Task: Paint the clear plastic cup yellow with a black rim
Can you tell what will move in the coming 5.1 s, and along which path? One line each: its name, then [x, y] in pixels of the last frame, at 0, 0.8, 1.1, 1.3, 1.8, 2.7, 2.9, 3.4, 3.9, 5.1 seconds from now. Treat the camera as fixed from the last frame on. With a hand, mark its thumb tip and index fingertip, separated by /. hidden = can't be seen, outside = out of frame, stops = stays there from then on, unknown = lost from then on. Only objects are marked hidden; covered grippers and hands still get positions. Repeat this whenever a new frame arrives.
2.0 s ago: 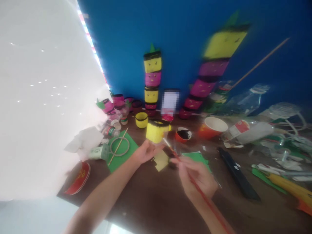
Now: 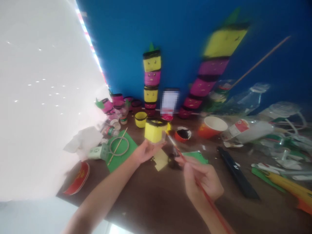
yellow-painted plastic cup with black rim: [156, 131] [156, 132] [156, 132] [155, 131] [148, 126] [149, 126] [150, 126] [151, 128] stops
red-handled paintbrush: [194, 176] [192, 180] [191, 179] [193, 178] [200, 169] [196, 136] [208, 146] [196, 171] [190, 175] [188, 178]
left hand: [148, 136]/[159, 135] [148, 139]/[158, 134] [148, 136]/[158, 133] [147, 134]/[157, 134] [140, 132]/[152, 129] [141, 131]/[152, 129] [142, 131]/[153, 129] stops
right hand: [183, 167]/[187, 166] [181, 167]/[183, 169] [181, 166]/[183, 167] [182, 166]/[185, 168] [186, 152]/[185, 149] [173, 130]/[171, 131] [187, 135]/[183, 133] [183, 158]/[185, 159] [177, 163]/[179, 164] [177, 167]/[178, 168]

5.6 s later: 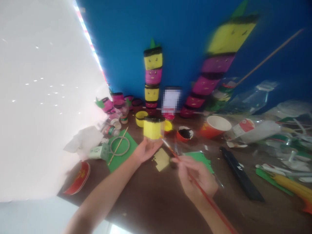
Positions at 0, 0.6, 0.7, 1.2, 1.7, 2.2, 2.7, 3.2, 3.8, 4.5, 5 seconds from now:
left hand: [144, 132]/[156, 132] [145, 132]/[158, 134] [145, 132]/[158, 134] [144, 132]/[159, 135] [144, 132]/[159, 135] stops
right hand: [180, 166]/[181, 166] [181, 167]/[183, 167] [180, 166]/[182, 166] [180, 167]/[182, 167] [181, 167]/[183, 167] [182, 168]/[184, 169] [183, 167]/[186, 167] [181, 167]/[185, 166] [182, 167]/[184, 166] [185, 167]/[188, 166] [182, 167]/[185, 167]

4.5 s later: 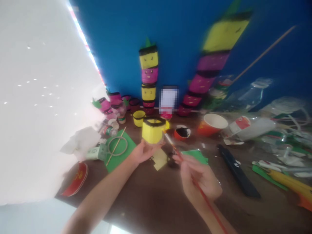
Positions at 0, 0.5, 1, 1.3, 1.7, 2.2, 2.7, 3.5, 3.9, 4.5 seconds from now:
red-handled paintbrush: [192, 177] [191, 179] [193, 181] [194, 177] [191, 179] [192, 181] [191, 178] [189, 180] [184, 178] [185, 182]
right hand: [181, 165]/[184, 164] [179, 166]/[181, 165] [181, 166]/[184, 167] [182, 165]/[187, 165] [180, 165]/[182, 165] [181, 166]/[182, 168] [181, 165]/[181, 166] [179, 167]/[180, 167] [174, 167]/[174, 166] [174, 168]/[174, 169]

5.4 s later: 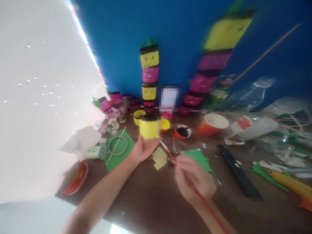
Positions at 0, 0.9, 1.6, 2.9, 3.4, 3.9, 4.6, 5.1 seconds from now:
red-handled paintbrush: [188, 179] [214, 162] [191, 138] [193, 167] [190, 168] [190, 172] [189, 171] [190, 174]
right hand: [177, 167]/[176, 166] [191, 142]/[188, 140] [172, 129]/[168, 128] [183, 157]/[180, 155] [180, 156]/[177, 153] [180, 160]/[176, 157] [180, 159]/[176, 157] [180, 162]/[176, 160]

